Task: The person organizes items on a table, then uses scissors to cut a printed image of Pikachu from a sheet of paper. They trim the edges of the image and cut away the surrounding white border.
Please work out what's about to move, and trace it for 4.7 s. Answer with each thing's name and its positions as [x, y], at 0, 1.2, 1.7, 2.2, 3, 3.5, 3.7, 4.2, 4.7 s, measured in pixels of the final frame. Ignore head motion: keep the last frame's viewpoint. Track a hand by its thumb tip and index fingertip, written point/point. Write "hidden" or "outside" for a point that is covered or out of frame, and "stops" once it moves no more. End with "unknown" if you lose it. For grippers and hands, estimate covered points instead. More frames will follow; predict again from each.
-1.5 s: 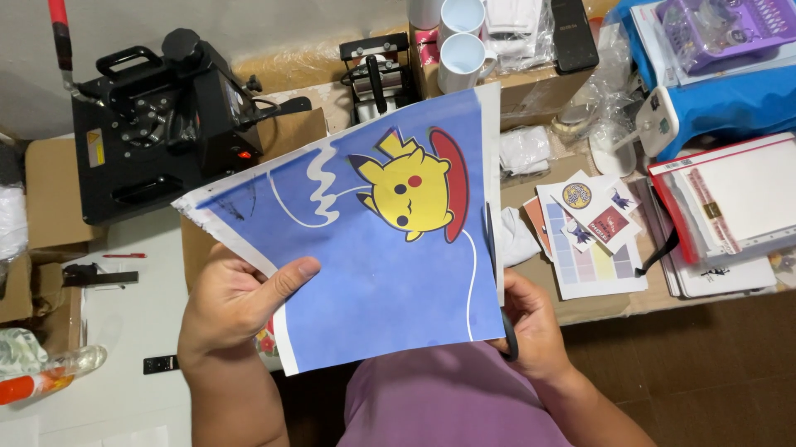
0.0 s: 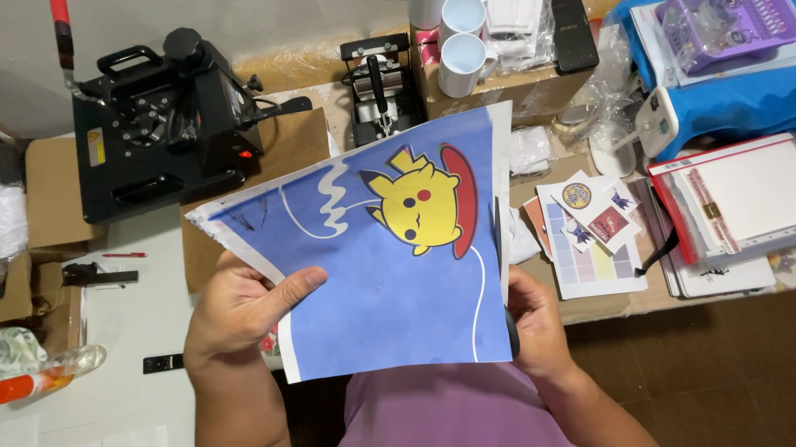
blue Pikachu printed sheet: [379, 252] [386, 261] [391, 268] [392, 270] [397, 277] [397, 280] [395, 278] [389, 257] [380, 243]
black-handled scissors: [504, 276] [508, 274] [512, 268] [511, 268] [515, 258] [516, 256] [513, 252] [495, 228] [480, 215]
left hand: [318, 275]/[319, 272] [323, 282]/[329, 265] [329, 287]/[336, 266] [328, 287]/[337, 261] [334, 291]/[343, 269] [335, 292]/[345, 266] [335, 288]/[343, 264] [332, 260]/[339, 246] [331, 241]/[338, 236]
right hand: [472, 315]/[479, 296] [471, 315]/[482, 290] [475, 308]/[492, 293] [472, 307]/[487, 290] [473, 300]/[490, 285] [481, 303]/[496, 284] [476, 295]/[493, 281] [462, 266]/[477, 260] [449, 241]/[455, 227]

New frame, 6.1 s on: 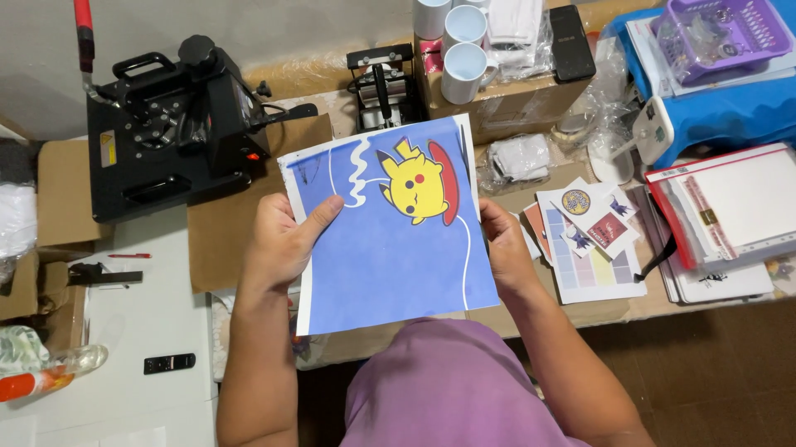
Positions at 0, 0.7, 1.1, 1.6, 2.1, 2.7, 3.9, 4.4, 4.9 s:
blue Pikachu printed sheet: [384, 226] [383, 229] [384, 231] [385, 234] [388, 233] [391, 239] [386, 240] [386, 253] [378, 226]
black-handled scissors: [476, 205] [477, 205] [477, 202] [478, 197] [479, 195] [481, 184] [467, 179] [485, 134] [485, 146]
thin white paper strip: hidden hidden hidden hidden hidden hidden [449, 137] [481, 101] [479, 124]
left hand: [347, 190]/[340, 215] [347, 194]/[340, 218] [346, 197]/[339, 219] [347, 198]/[340, 220] [348, 197]/[341, 219] [352, 204]/[344, 224] [351, 206]/[346, 226] [361, 217]/[350, 221] [348, 200]/[340, 205]
right hand: [451, 225]/[453, 214] [450, 227]/[454, 216] [453, 228]/[456, 216] [451, 220]/[454, 208] [454, 217]/[455, 205] [458, 214]/[459, 202] [441, 195]/[452, 168] [464, 160]/[498, 112] [462, 173]/[491, 124]

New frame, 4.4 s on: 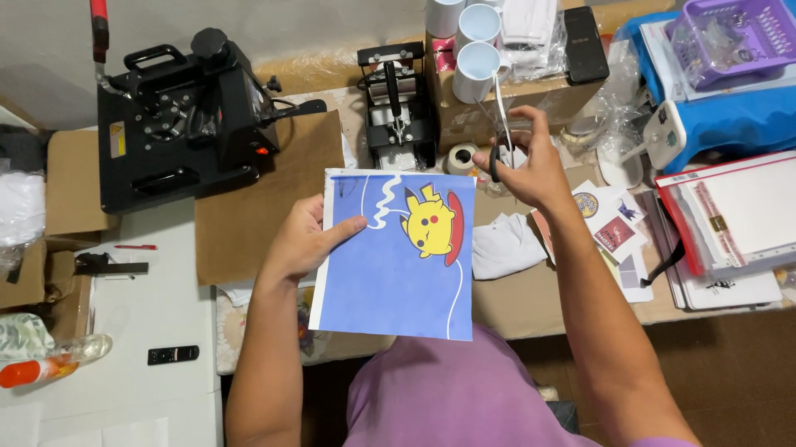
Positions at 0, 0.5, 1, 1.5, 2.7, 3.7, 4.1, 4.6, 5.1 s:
blue Pikachu printed sheet: [396, 252] [387, 225] [375, 209] [385, 168] [367, 184] [336, 158] [332, 153] [347, 154] [343, 145]
black-handled scissors: [496, 134] [495, 147] [472, 122] [479, 202] [509, 188] [466, 259] [467, 253] stops
thin white paper strip: [501, 102] [499, 124] [460, 270] stops
left hand: [371, 215]/[360, 219] [357, 198]/[349, 202] [343, 192]/[338, 198] [378, 214]/[353, 197] [399, 233]/[380, 200] [431, 249]/[371, 200] [426, 259]/[379, 209] [409, 255]/[364, 202] [410, 247]/[367, 195]
right hand: [474, 160]/[510, 113] [472, 173]/[503, 125] [452, 152]/[466, 108] [444, 216]/[471, 191] [488, 200]/[480, 170] [450, 304]/[437, 267] [451, 299]/[439, 268] stops

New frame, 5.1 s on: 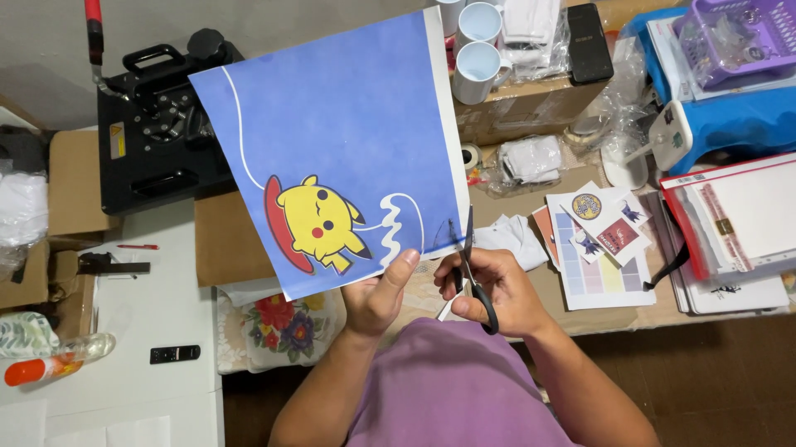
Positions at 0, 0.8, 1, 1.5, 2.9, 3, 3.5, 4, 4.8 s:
blue Pikachu printed sheet: [341, 151] [343, 146] [345, 146] [343, 145] [343, 147] [342, 147] [354, 154] [353, 154] [371, 165]
black-handled scissors: [465, 261] [466, 258] [466, 258] [466, 256] [467, 255] [467, 255] [471, 252] [470, 249] [475, 246]
left hand: [408, 255]/[365, 202] [411, 245]/[359, 195] [410, 244]/[359, 193] [410, 244]/[362, 194] [411, 246]/[363, 197] [409, 247]/[362, 197] [417, 251]/[377, 201] [420, 247]/[409, 217] [427, 258]/[416, 228]
right hand: [449, 309]/[440, 277] [450, 307]/[441, 275] [448, 307]/[441, 277] [444, 307]/[443, 281] [438, 304]/[448, 289] [438, 305]/[447, 290] [442, 301]/[450, 288] [443, 300]/[452, 287] [445, 291]/[452, 279]

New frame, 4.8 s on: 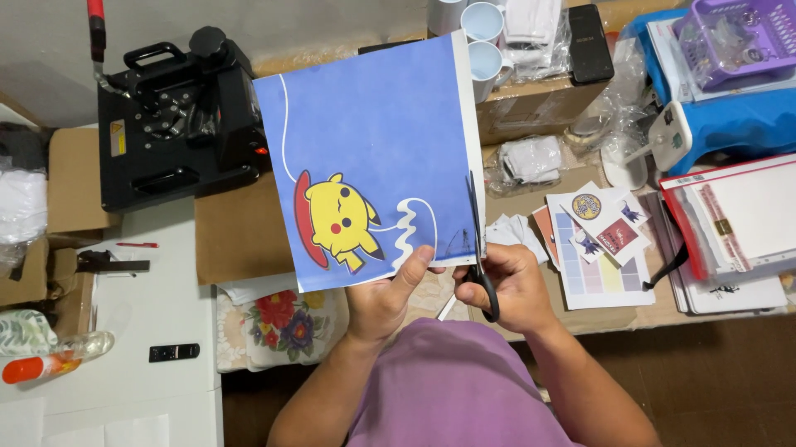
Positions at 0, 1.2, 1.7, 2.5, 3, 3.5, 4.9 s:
blue Pikachu printed sheet: [374, 163] [390, 180] [390, 182] [392, 183] [389, 177] [391, 178] [396, 190]
black-handled scissors: [478, 243] [492, 233] [493, 234] [497, 227] [496, 221] [499, 216] [503, 215]
left hand: [429, 255]/[419, 225] [448, 276]/[441, 245] [446, 281]/[437, 250] [435, 276]/[418, 237] [435, 276]/[419, 235] [439, 280]/[412, 226] [448, 292]/[442, 260]
right hand: [448, 289]/[454, 276] [472, 291]/[467, 272] [470, 298]/[466, 276] [478, 286]/[472, 265] [474, 284]/[476, 265] [474, 274]/[475, 262] [479, 273]/[484, 263]

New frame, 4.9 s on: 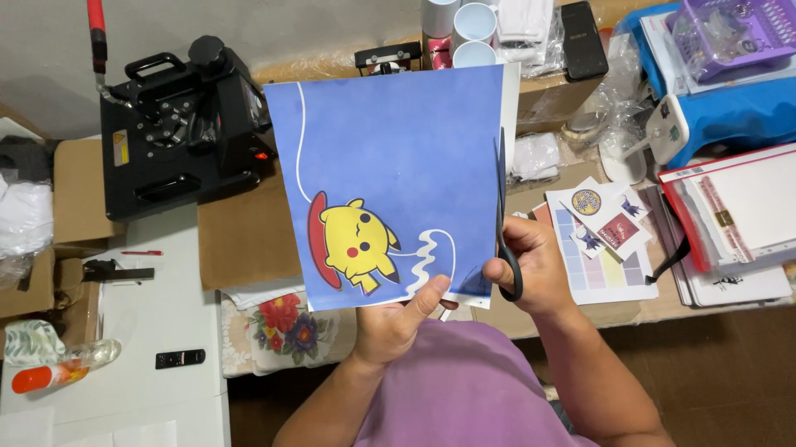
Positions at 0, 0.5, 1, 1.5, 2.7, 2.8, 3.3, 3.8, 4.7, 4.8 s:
blue Pikachu printed sheet: [394, 186] [398, 188] [398, 192] [399, 199] [398, 198] [398, 198] [402, 200] [405, 204] [405, 201] [410, 207]
black-handled scissors: [501, 209] [504, 208] [507, 205] [509, 202] [505, 192] [503, 192] [506, 185] [509, 180] [509, 178] [515, 173]
left hand: [448, 286]/[442, 254] [453, 294]/[446, 265] [448, 288]/[435, 261] [451, 293]/[438, 267] [450, 288]/[444, 275] [447, 287]/[443, 272] [451, 288]/[448, 284] [453, 292]/[448, 279] [452, 290]/[448, 275] [455, 294]/[457, 304]
right hand: [478, 266]/[484, 256] [481, 271]/[480, 258] [496, 264]/[473, 242] [497, 263]/[477, 244] [492, 248]/[473, 232] [489, 246]/[471, 228] [491, 236]/[474, 226] [496, 234]/[477, 224] [494, 234]/[476, 219] [504, 227]/[484, 215]

